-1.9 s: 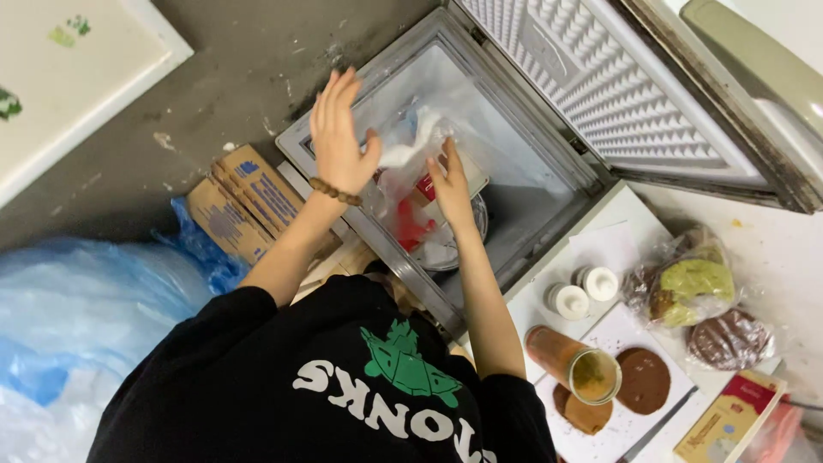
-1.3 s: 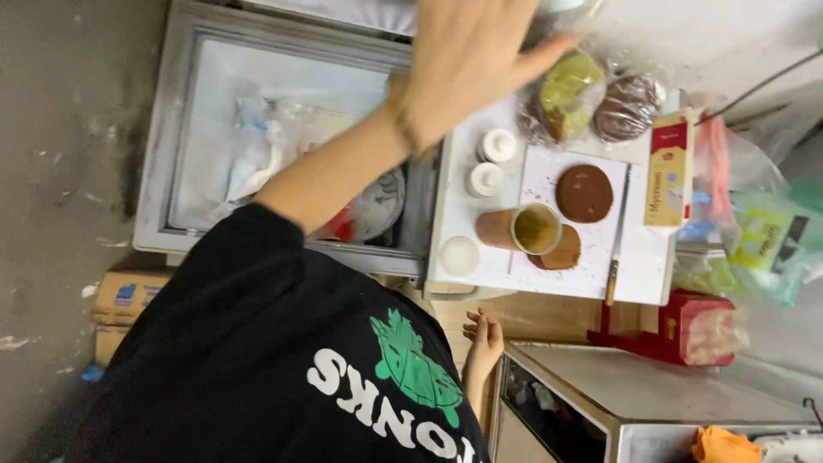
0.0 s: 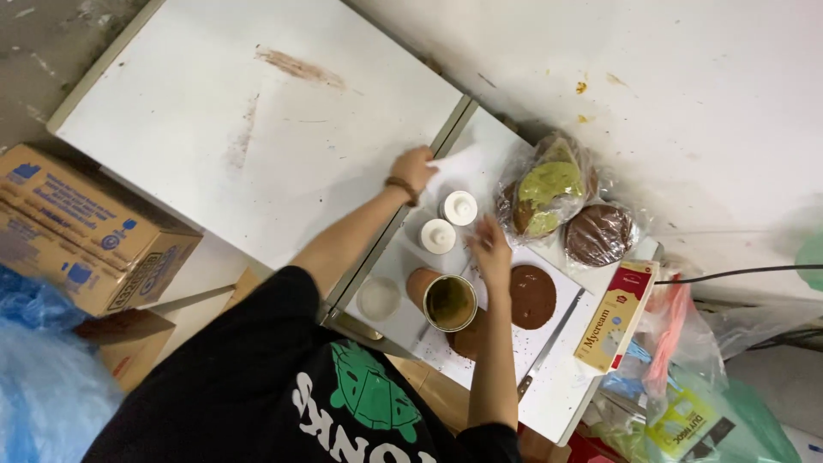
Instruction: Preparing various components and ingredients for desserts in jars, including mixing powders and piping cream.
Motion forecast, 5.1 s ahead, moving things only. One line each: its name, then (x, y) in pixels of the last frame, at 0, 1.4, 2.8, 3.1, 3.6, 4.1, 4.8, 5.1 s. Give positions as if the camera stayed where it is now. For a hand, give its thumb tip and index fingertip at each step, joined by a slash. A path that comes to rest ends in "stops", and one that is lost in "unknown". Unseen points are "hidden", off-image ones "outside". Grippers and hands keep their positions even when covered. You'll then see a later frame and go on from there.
small square paper sheet: (457, 167) (351, 187) stops
small cream-topped dessert jar: (437, 237) (370, 184) (347, 182) stops
orange matcha powder can: (441, 297) (441, 297) (455, 326) (425, 347) (390, 365) (384, 357) (383, 368) outside
long metal spoon: hidden hidden hidden hidden hidden (440, 309) (493, 317) (492, 315)
left hand: (433, 174)/(425, 163) (382, 206)/(377, 168) (425, 299)/(430, 297) (423, 299)/(429, 299) (423, 300)/(428, 300) (428, 276)/(430, 271) (434, 258)/(430, 253) (410, 235)/(403, 233)
right hand: (470, 241)/(491, 215) (389, 344)/(394, 334) (443, 338)/(437, 327) (421, 311)/(418, 305) (424, 314)/(420, 306) (448, 311)/(445, 303) (531, 331)/(524, 324) (522, 333)/(516, 326)

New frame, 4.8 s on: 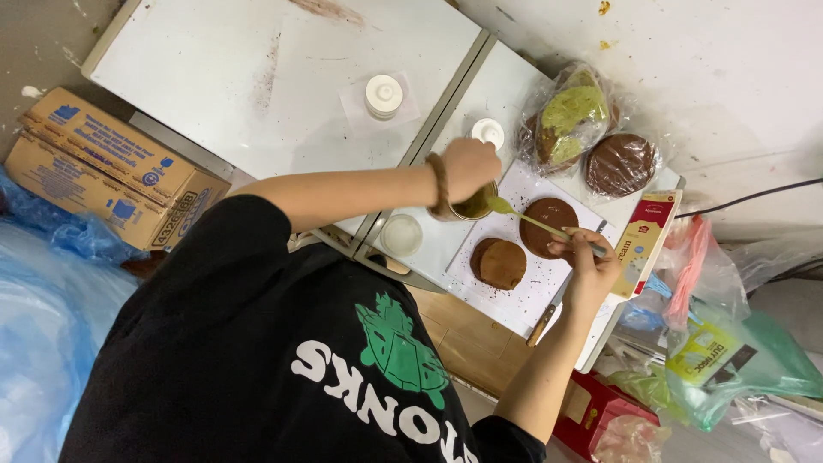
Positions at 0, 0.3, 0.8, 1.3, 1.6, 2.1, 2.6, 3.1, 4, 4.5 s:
orange matcha powder can: (468, 199) (509, 169) stops
small metal sieve: (473, 202) (483, 192) (472, 194) (500, 199) (486, 137) (472, 114) (474, 112) (468, 106) (470, 104) (462, 86)
long metal spoon: (540, 224) (540, 219) (507, 218) (610, 250) (532, 208) (479, 148) (475, 145) (474, 136) (477, 137) (470, 120)
left hand: (477, 174)/(473, 169) (465, 130)/(456, 130) (418, 134)/(412, 138) (443, 168)/(430, 175) (432, 119)/(419, 129) (418, 94)/(401, 107) (422, 92)/(411, 104) (416, 89)/(401, 103) (417, 88)/(406, 103) (408, 74)/(396, 90)
right hand: (580, 234)/(572, 229) (572, 235)/(565, 228) (529, 249)/(524, 243) (645, 297)/(629, 281) (539, 231)/(542, 214) (477, 173)/(481, 157) (477, 175)/(480, 160) (474, 168)/(477, 155) (480, 160)/(483, 147) (474, 148)/(477, 135)

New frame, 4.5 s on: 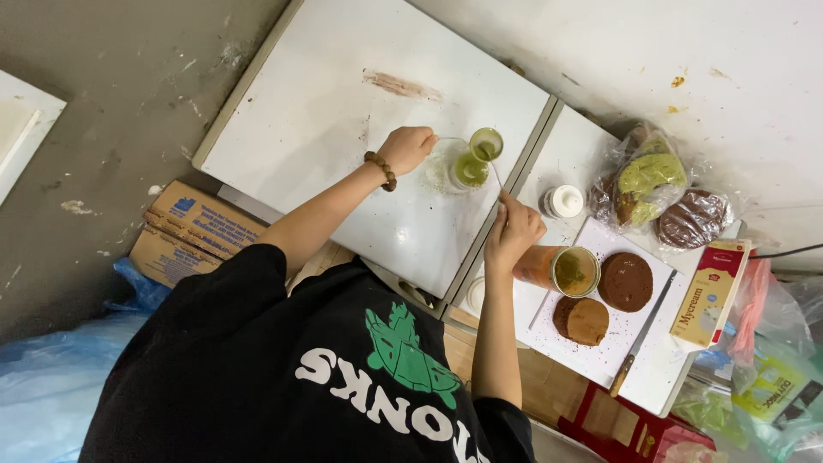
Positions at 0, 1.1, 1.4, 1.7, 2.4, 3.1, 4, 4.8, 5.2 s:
small cream-topped dessert jar: (468, 170) (468, 170) (468, 170) (468, 170) (468, 170) (468, 170) (468, 170) (448, 163) (592, 427)
orange matcha powder can: (561, 269) (561, 269) (561, 269) (561, 269) (561, 269) (507, 274) (488, 270) (511, 232) (511, 232)
translucent white can lid: (477, 295) (477, 295) (477, 295) (477, 295) (446, 291) (510, 259) (493, 266) (529, 232) (529, 232)
small metal sieve: (486, 144) (496, 154) (529, 187) (561, 268) (514, 262) hidden hidden hidden hidden
long metal spoon: (498, 180) (511, 190) (602, 259) (644, 318) hidden hidden hidden hidden hidden
left hand: (435, 136)/(423, 150) (445, 146)/(433, 158) (472, 168)/(458, 177) (513, 227)/(493, 235) (442, 301)/(449, 266) (503, 290)/(534, 253) (488, 259)/(504, 228) (437, 186)/(428, 136) (513, 403)/(587, 373)
right hand: (503, 205)/(505, 193) (517, 213)/(518, 202) (604, 308)/(605, 288) (663, 382)/(649, 370) (503, 287)/(573, 244) (471, 270)/(508, 242) (465, 282)/(493, 260) (467, 305)/(515, 302) (482, 379)/(546, 428)

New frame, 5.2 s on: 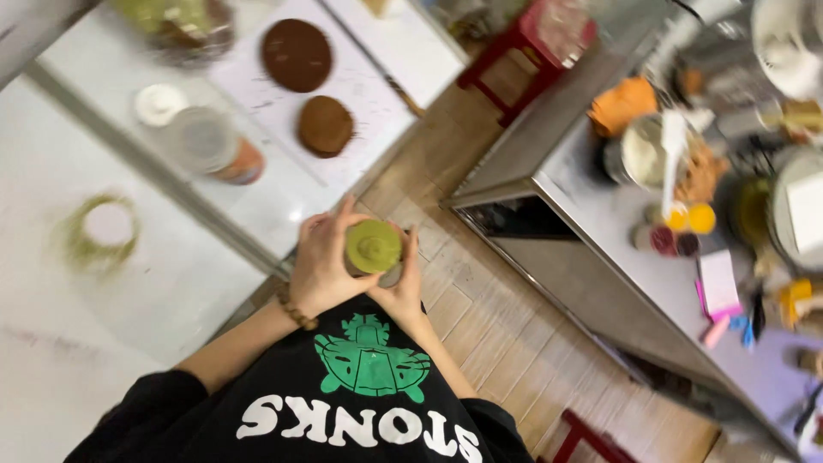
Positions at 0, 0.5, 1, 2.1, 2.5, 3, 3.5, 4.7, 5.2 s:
small cream-topped dessert jar: (373, 248) (622, 262) (658, 273) (690, 259) stops
white spatula: (671, 161) (671, 161) (671, 161) outside (821, 82) (811, 94) outside (815, 46) (794, 28)
left hand: (377, 268)/(342, 198) (594, 282)/(619, 206) (574, 227)/(582, 169) (551, 173)/(556, 132) (579, 166)/(583, 131) (575, 163)/(587, 131) (566, 170)/(580, 141) (555, 179)/(571, 151) (557, 178)/(573, 149)
right hand: (358, 279)/(416, 226) (578, 267)/(641, 273) (632, 265)/(677, 294) outside (809, 101)/(808, 100) (809, 127)/(790, 135) outside (807, 75)/(798, 81) (760, 97)/(746, 92)

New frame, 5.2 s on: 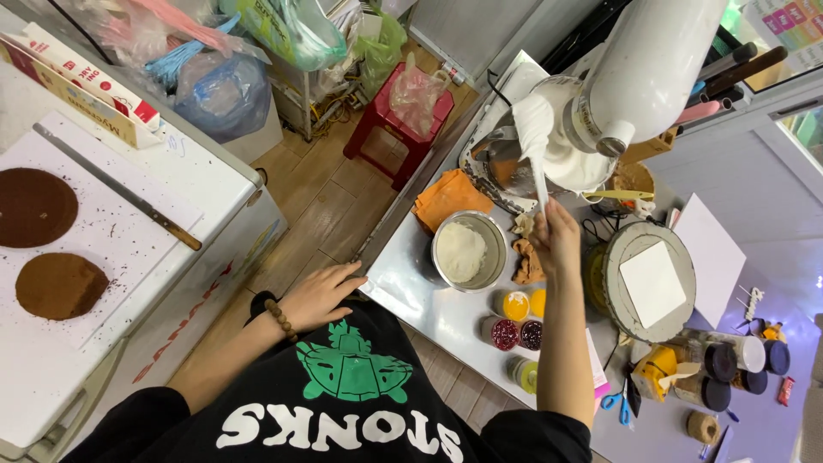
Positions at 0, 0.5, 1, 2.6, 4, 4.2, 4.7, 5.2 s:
white spatula: (536, 154) (558, 175) (609, 199) hidden hidden hidden hidden hidden
left hand: (348, 313)/(363, 278) (347, 313)/(363, 279) (346, 314)/(364, 281) (252, 403)/(231, 372) outside outside outside outside
right hand: (554, 204)/(541, 197) (563, 216)/(566, 200) (610, 234)/(601, 230) (255, 323)/(235, 315) outside outside outside outside

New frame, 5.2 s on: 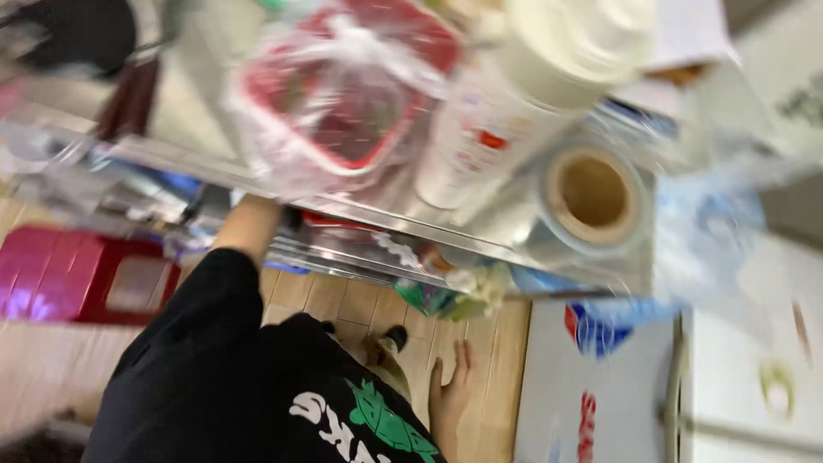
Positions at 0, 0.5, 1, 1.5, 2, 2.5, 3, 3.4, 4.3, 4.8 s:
clear cocoa powder jar: hidden (332, 265) outside outside outside outside outside outside outside outside
bluish plastic jar lid: hidden (359, 272) outside outside outside outside outside stops
left hand: (369, 142)/(366, 115) (321, 300)/(342, 253) outside outside outside outside outside outside outside outside
right hand: (442, 360)/(464, 345) (447, 423)/(465, 408) outside outside outside outside outside outside outside outside

